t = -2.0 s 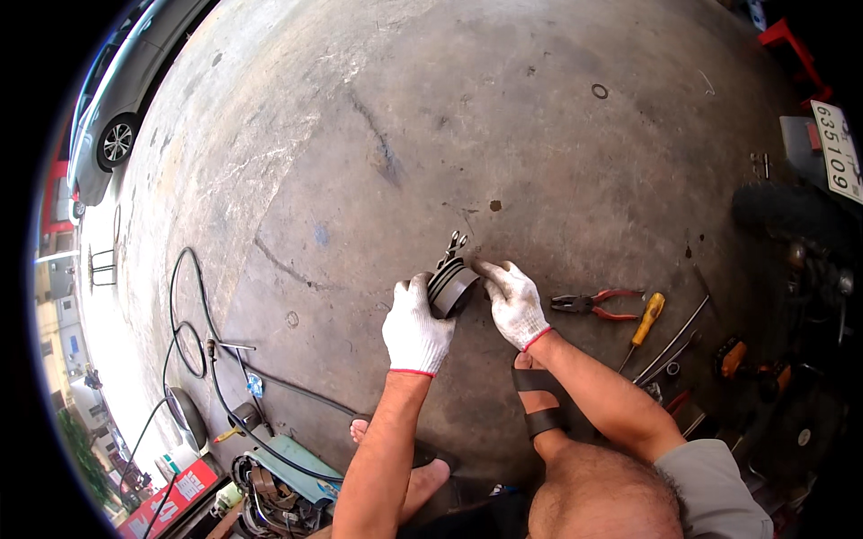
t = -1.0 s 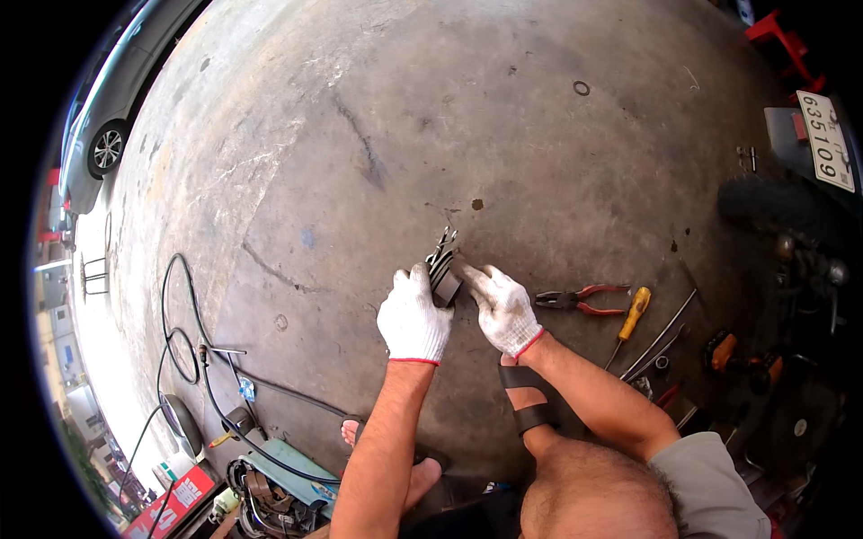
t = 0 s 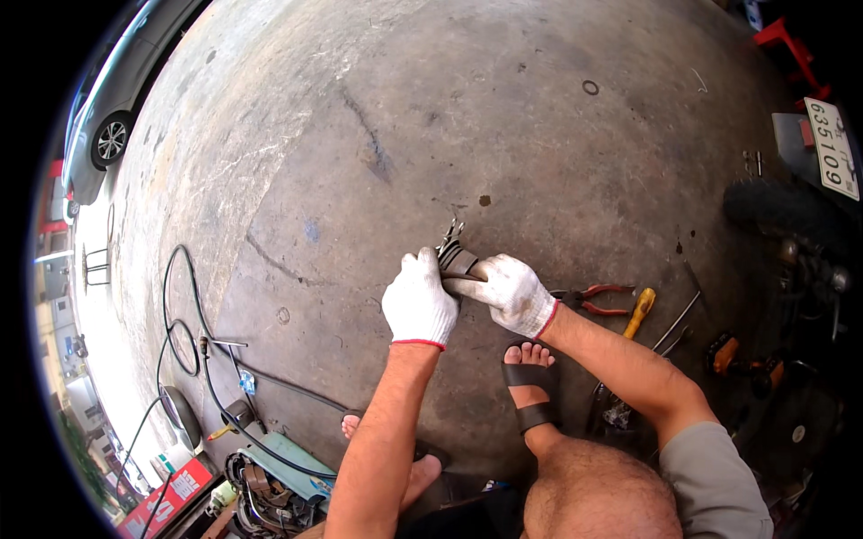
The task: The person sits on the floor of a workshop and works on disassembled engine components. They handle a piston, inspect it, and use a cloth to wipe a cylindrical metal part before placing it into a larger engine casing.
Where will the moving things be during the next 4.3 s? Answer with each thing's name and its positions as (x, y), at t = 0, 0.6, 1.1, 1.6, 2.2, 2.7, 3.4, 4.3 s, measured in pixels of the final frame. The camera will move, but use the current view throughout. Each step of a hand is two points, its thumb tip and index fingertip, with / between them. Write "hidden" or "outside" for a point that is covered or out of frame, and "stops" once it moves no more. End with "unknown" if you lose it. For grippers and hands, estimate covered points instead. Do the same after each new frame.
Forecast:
round metal drum brake plate: (456, 260) (452, 257) (454, 254) (449, 262) (454, 262) (451, 275) (446, 264) (402, 332)
left hand: (439, 276)/(430, 263) (452, 277)/(428, 263) (454, 277)/(430, 260) (446, 276)/(427, 264) (445, 279)/(428, 264) (447, 291)/(427, 265) (447, 285)/(416, 269) (278, 374)/(274, 365)
right hand: (482, 291)/(446, 280) (485, 281)/(452, 261) (485, 280)/(452, 258) (491, 289)/(455, 266) (486, 297)/(453, 272) (475, 277)/(465, 265) (471, 285)/(456, 265) (393, 348)/(385, 341)

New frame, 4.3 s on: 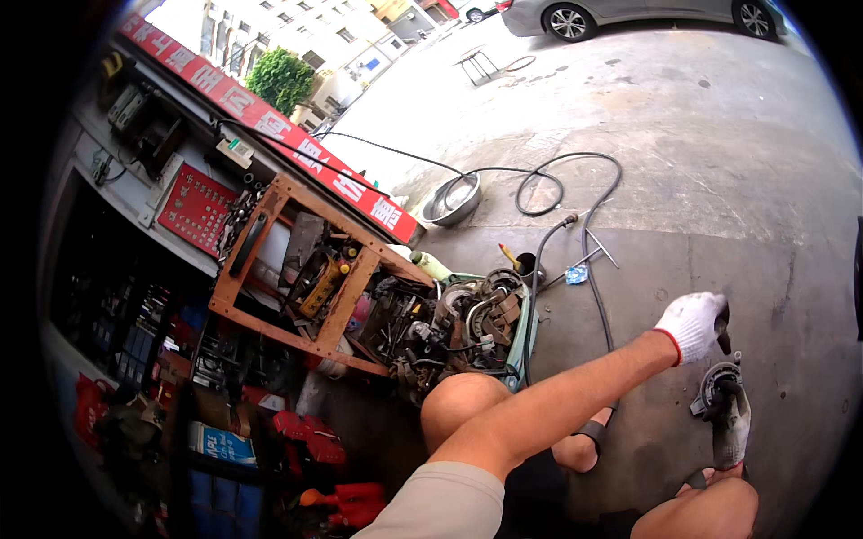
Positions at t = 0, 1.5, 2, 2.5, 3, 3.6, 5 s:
black air hose: (584, 236) (584, 236) (584, 236) (584, 236) (584, 236) (584, 236) (579, 219)
left hand: (716, 325)/(711, 318) (397, 300)/(396, 291) (570, 402)/(575, 392) (557, 270)/(553, 260) (542, 252)/(541, 253) (672, 408)/(671, 406) (537, 262)/(533, 266)
right hand: (730, 390)/(723, 383) (766, 473)/(764, 470) (759, 491)/(756, 488) (731, 513)/(727, 510) outside/(690, 538) outside outside

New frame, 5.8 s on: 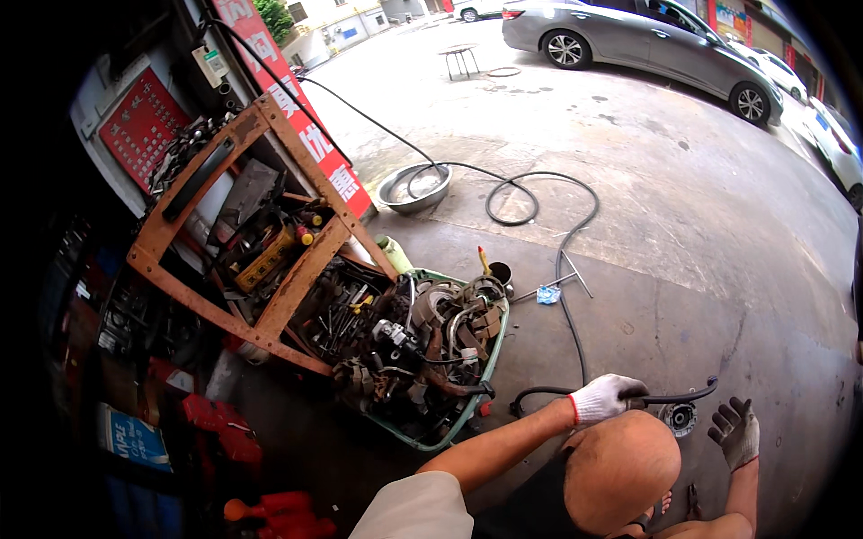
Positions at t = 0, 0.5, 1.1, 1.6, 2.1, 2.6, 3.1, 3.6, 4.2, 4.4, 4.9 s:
black air hose: (558, 269) (557, 270) (556, 273) (565, 301) (569, 314) (566, 325) (640, 281) (686, 305) (677, 301) stops
metal air blow gun: hidden hidden hidden hidden hidden (282, 216) (678, 435) (681, 439) (712, 451) (712, 446) (708, 438)
left hand: (640, 405)/(644, 395) (628, 397)/(630, 395) (597, 377)/(600, 373) (280, 270)/(274, 264) (277, 294)/(273, 293) (259, 225)/(262, 217) (680, 416)/(680, 400) (673, 451)/(678, 430) (680, 428)/(680, 420) (682, 432)/(678, 425) (685, 436)/(678, 431)
right hand: (747, 406)/(734, 399) (693, 432)/(702, 393) (670, 425)/(668, 408) (675, 422)/(672, 414) (685, 426)/(682, 418) (688, 412)/(690, 399) (700, 412)/(684, 407) (684, 443)/(678, 436) (717, 456)/(725, 448) (723, 447)/(726, 439) (726, 434)/(724, 428)

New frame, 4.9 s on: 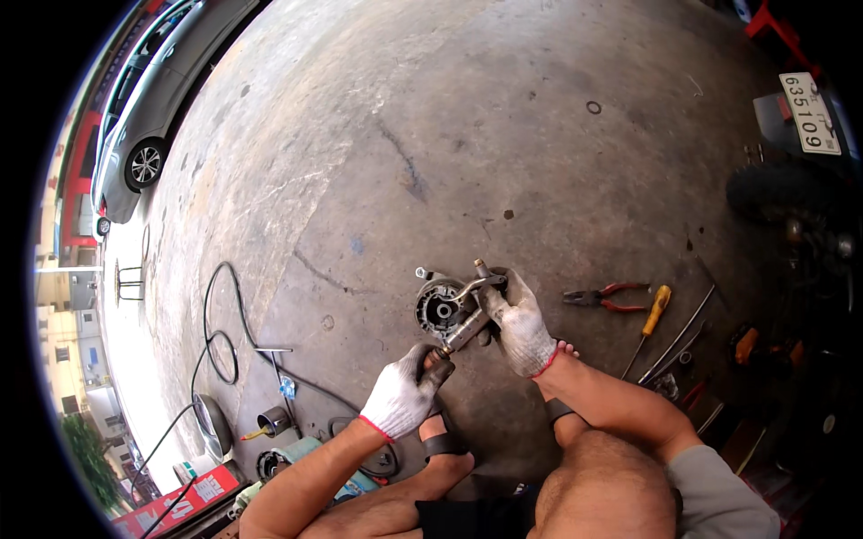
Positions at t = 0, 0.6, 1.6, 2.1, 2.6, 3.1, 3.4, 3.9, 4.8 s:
black air hose: (256, 350) (285, 350) (264, 352) (257, 338) (255, 335) (270, 332) (269, 332) (260, 331) (275, 372)
metal air blow gun: (472, 315) (456, 329) (451, 356) (466, 368) (468, 375) (459, 373) (457, 379) (466, 373) (448, 389)
dirty crumpled rag: (665, 388) (665, 388) (653, 370) (483, 219) (469, 227) (494, 232) (672, 240) (675, 224) (429, 199)
left hand: (441, 366)/(436, 360) (434, 361)/(436, 384) (422, 391)/(407, 386) (435, 401)/(416, 394) (435, 404)/(418, 395) (430, 403)/(416, 395) (421, 405)/(416, 392) (435, 403)/(419, 393) (420, 425)/(407, 409)
right hand: (482, 283)/(475, 274) (455, 294)/(456, 284) (659, 373)/(659, 354) (501, 231)/(498, 206) (493, 212)/(485, 200) (522, 237)/(510, 215) (679, 253)/(683, 236) (681, 239)/(689, 219) (445, 203)/(432, 186)

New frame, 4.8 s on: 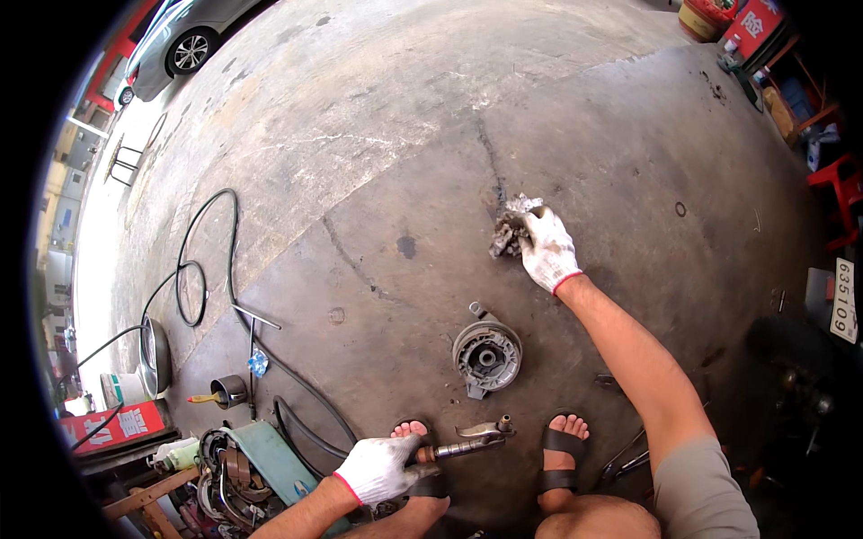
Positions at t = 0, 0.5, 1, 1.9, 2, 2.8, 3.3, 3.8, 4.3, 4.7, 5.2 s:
round metal drum brake plate: (487, 356) (487, 356) (487, 356) (487, 356) (487, 356) (487, 356) (479, 349) (478, 347) (475, 346) (468, 343) (437, 334)
black air hose: (270, 356) (273, 355) (277, 356) (278, 357) (276, 353) (286, 376) (297, 382) (309, 384) stops
metal air blow gun: (472, 439) (473, 444) (477, 448) (469, 447) (465, 446) (565, 423) (531, 414) (533, 408) (523, 392) (521, 387) (498, 421)
dirty crumpled rag: (511, 228) (486, 196) (413, 201) (337, 297) (341, 296) (553, 453) (525, 449) (523, 443) (512, 432) (511, 429) (514, 466)
left hand: (432, 469)/(416, 445) (435, 470)/(419, 454) (438, 471)/(419, 456) (433, 473)/(418, 448) (433, 471)/(417, 448) (531, 458)/(528, 458) (460, 364)/(446, 357) (457, 356)/(445, 352) (462, 351)/(449, 346) (453, 348)/(444, 340) (429, 331)/(463, 343)
right hand: (526, 241)/(522, 218) (497, 196)/(500, 179) (429, 216)/(423, 201) (346, 298)/(347, 295) (351, 304)/(350, 299) (578, 421)/(560, 400) (522, 415)/(521, 406) (512, 414)/(515, 408) (501, 395)/(500, 384) (497, 394)/(495, 387) (483, 422)/(476, 410)

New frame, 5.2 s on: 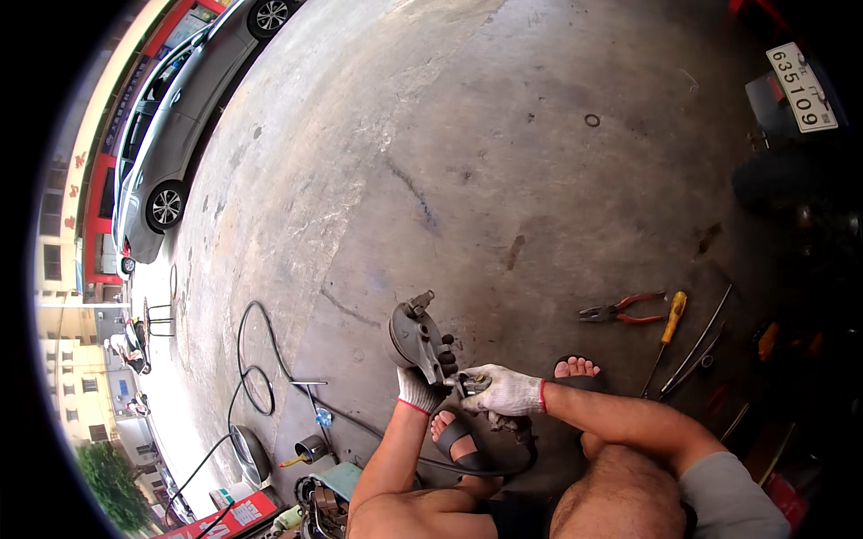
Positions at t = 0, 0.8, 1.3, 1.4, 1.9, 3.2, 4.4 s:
round metal drum brake plate: (417, 338) (404, 347) (410, 354) (409, 355) (412, 356) (439, 340) (507, 375)
black air hose: (330, 410) (349, 415) (340, 410) (340, 412) (341, 409) (482, 346) (482, 346)
metal air blow gun: (472, 387) (579, 348) (518, 382) (502, 386) (564, 294) (545, 284) (545, 284)
dirty crumpled rag: (510, 423) (570, 376) (535, 410) (525, 415) (562, 323) (525, 340) hidden
left hand: (414, 339)/(447, 337) (404, 348)/(440, 344) (415, 357)/(448, 353) (416, 357)/(448, 353) (416, 353)/(448, 349) (417, 346)/(421, 342) (508, 377)/(469, 351)
right hand: (462, 392)/(458, 385) (568, 343)/(565, 332) (504, 385)/(509, 388) (492, 391)/(495, 391) (556, 289)/(555, 269) (522, 311)/(535, 306) (523, 358)/(514, 332)

